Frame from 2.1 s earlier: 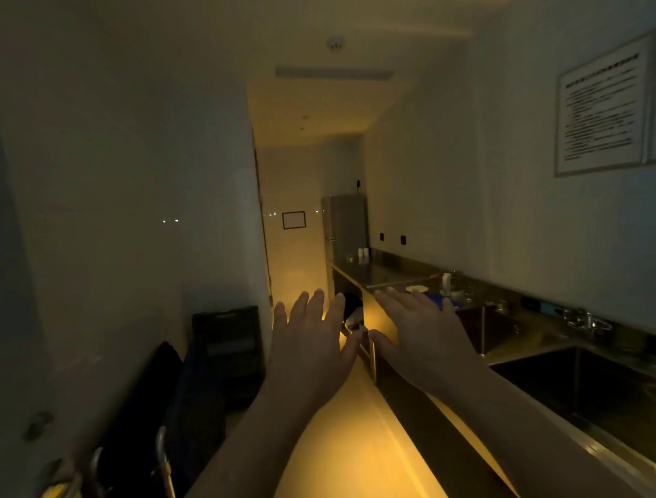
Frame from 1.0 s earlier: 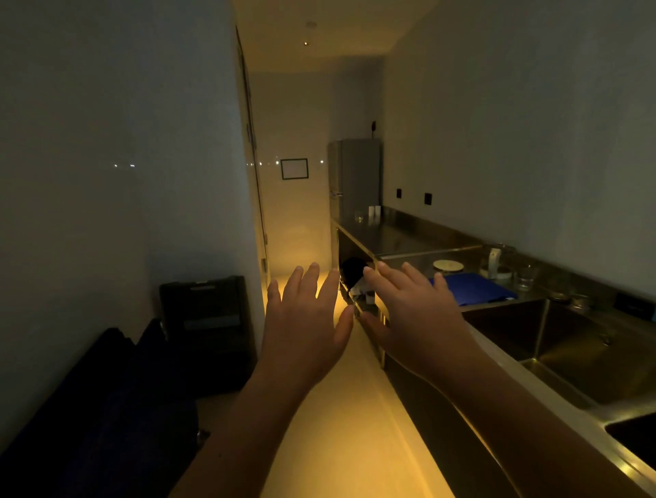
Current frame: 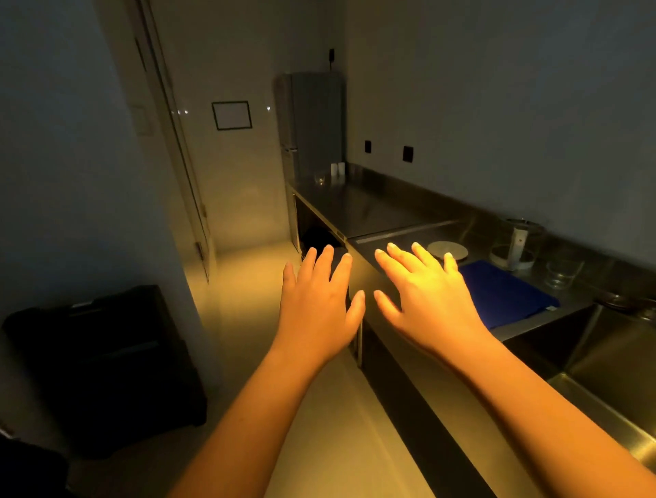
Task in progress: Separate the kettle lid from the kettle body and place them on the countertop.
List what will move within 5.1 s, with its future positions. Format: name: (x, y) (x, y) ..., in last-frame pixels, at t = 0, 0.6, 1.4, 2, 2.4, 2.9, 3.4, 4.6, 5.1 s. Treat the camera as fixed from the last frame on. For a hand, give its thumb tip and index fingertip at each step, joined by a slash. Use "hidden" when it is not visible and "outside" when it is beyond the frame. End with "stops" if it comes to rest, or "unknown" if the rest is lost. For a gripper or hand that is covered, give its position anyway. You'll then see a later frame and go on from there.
left hand: (363, 281)/(349, 240) (328, 221)/(329, 198) (418, 214)/(422, 198) (448, 223)/(456, 209) (442, 220)/(454, 209) (451, 225)/(463, 214) (463, 233)/(472, 225) (440, 244)/(445, 246) (438, 244)/(445, 245)
right hand: (368, 282)/(373, 235) (332, 228)/(342, 201) (423, 229)/(434, 212) (452, 227)/(466, 211) (445, 235)/(460, 221) (455, 238)/(470, 225) (466, 246)/(481, 234) (441, 255)/(454, 250) (443, 257)/(453, 249)

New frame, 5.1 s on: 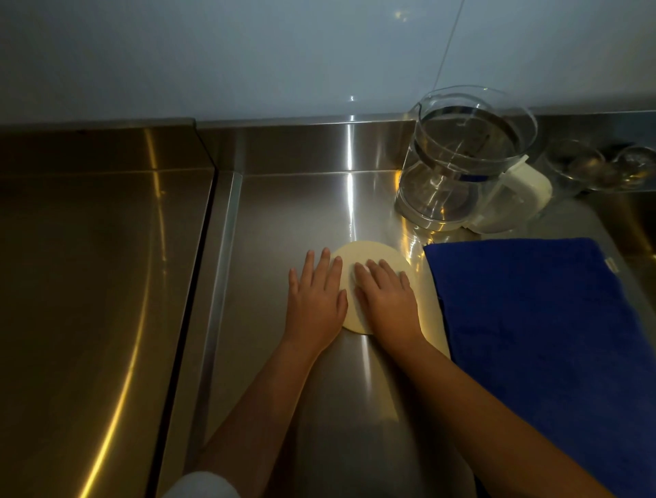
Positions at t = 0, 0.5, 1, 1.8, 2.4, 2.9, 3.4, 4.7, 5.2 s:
round cream kettle lid: (367, 282) (372, 287) (456, 273) (485, 282) (492, 287) stops
glass kettle with cream handle and base: (463, 164) (463, 164) (463, 164) (463, 164) (463, 164) (463, 164) (463, 164) (443, 158) (441, 148)
left hand: (340, 293)/(332, 268) (346, 290)/(337, 264) (416, 288)/(407, 263) (452, 284)/(440, 258) (499, 263)/(481, 226) (509, 220)/(498, 181) (498, 193)/(487, 156) (452, 171)/(483, 129) (483, 147)/(478, 135)
right hand: (361, 296)/(363, 268) (364, 310)/(365, 271) (452, 293)/(453, 256) (478, 305)/(483, 269) (517, 257)/(533, 225) (517, 212)/(540, 174) (505, 194)/(522, 153) (495, 176)/(520, 137) (500, 165)/(509, 129)

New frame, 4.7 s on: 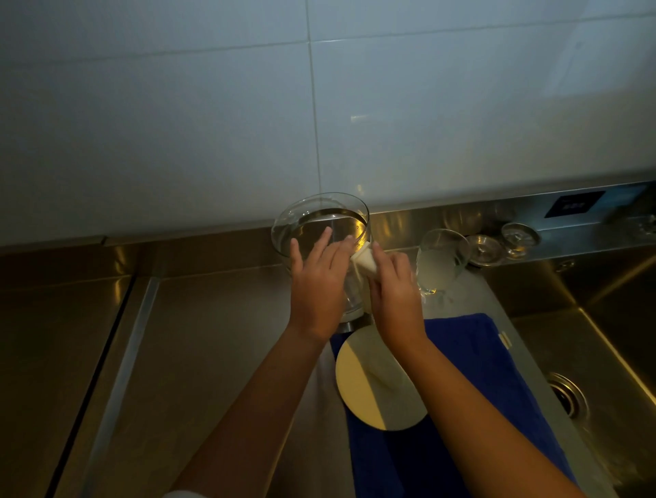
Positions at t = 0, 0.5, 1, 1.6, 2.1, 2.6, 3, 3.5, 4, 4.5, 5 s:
glass kettle with cream handle and base: (328, 257) (316, 253) (352, 281) (457, 370) (542, 478) outside outside outside outside outside outside
left hand: (326, 274)/(343, 238) (333, 259)/(332, 246) (357, 287)/(362, 260) (454, 343)/(463, 319) (520, 410)/(508, 383) (587, 480)/(584, 419) (581, 494)/(598, 453) outside/(621, 458) outside/(513, 466) outside/(511, 494) outside
right hand: (365, 275)/(374, 242) (353, 273)/(357, 240) (384, 307)/(394, 262) (524, 387)/(544, 337) (587, 426)/(597, 373) (581, 480)/(595, 416) outside/(625, 437) outside outside/(636, 456) outside/(521, 476) outside

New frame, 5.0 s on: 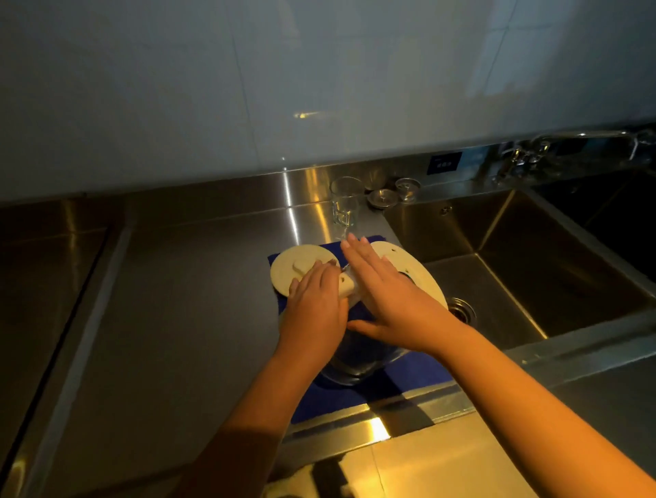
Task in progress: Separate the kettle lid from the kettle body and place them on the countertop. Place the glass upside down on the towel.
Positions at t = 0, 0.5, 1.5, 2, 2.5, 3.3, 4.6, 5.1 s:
glass kettle with cream handle and base: (371, 316) (354, 316) (349, 318) (348, 315) (345, 314) (343, 313) (333, 313) (333, 313)
left hand: (342, 287)/(337, 258) (312, 303)/(308, 276) (352, 346)/(337, 275) (354, 344)/(333, 272) (355, 340)/(336, 275) (372, 326)/(364, 275) (452, 250)/(441, 219) (424, 238)/(406, 215)
right hand: (343, 325)/(341, 239) (341, 343)/(324, 270) (343, 356)/(324, 289) (349, 356)/(328, 287) (351, 352)/(342, 278) (377, 346)/(375, 274) (463, 262)/(453, 220) (437, 231)/(422, 199)

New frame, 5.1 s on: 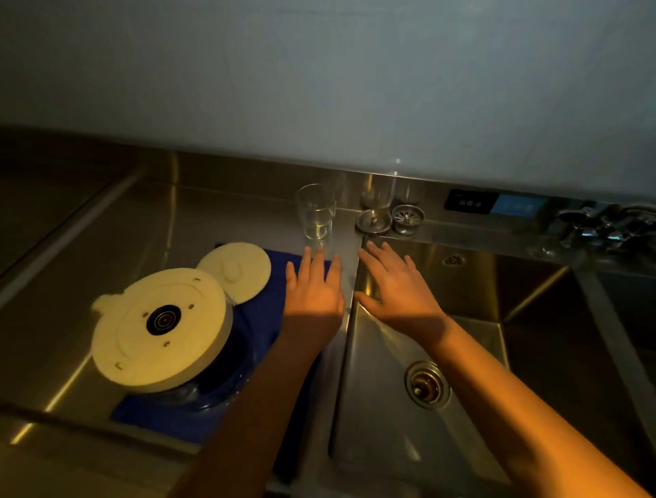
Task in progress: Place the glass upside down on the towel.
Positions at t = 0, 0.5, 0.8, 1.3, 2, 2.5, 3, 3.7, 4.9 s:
clear drinking glass: (316, 212) (316, 212) (316, 212) (316, 212) (316, 205) (322, 217) (310, 262) (309, 287) (310, 278)
left hand: (338, 290)/(332, 254) (325, 235)/(318, 202) (318, 230)/(307, 201) (314, 228)/(301, 202) (310, 231)/(304, 205) (308, 248)/(301, 218) (308, 283)/(292, 255) (298, 310)/(279, 276) (320, 304)/(290, 268)
right hand: (352, 289)/(357, 242) (332, 244)/(342, 207) (324, 233)/(336, 201) (312, 226)/(337, 192) (300, 212)/(335, 193) (305, 232)/(341, 199) (307, 284)/(317, 236) (307, 311)/(297, 270) (322, 291)/(299, 262)

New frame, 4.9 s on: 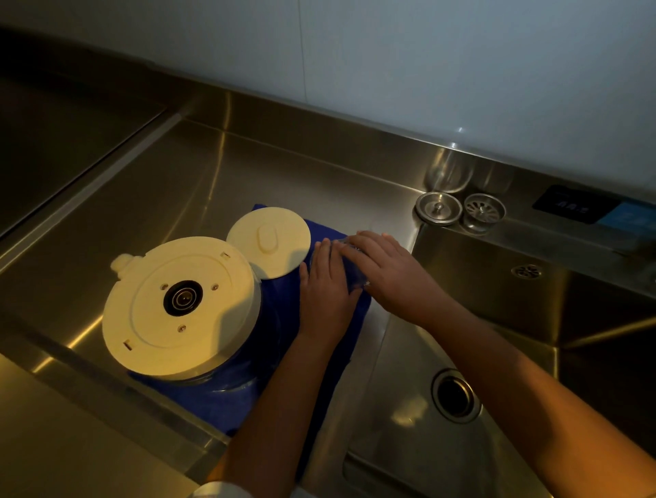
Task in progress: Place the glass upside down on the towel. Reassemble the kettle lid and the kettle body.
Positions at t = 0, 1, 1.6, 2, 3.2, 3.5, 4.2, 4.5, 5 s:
clear drinking glass: (354, 267) (342, 250) stops
left hand: (359, 297)/(332, 250) (339, 285)/(309, 245) (341, 294)/(311, 246) (341, 313)/(321, 269) (340, 402)/(356, 349) (302, 466)/(321, 405) (113, 496)/(151, 437) (33, 462)/(73, 409) outside/(39, 415)
right hand: (365, 286)/(344, 247) (334, 273)/(357, 214) (329, 283)/(360, 236) (353, 304)/(370, 256) (344, 406)/(375, 360) (324, 474)/(357, 419) outside/(189, 455) (62, 482)/(111, 434) (24, 485)/(73, 435)

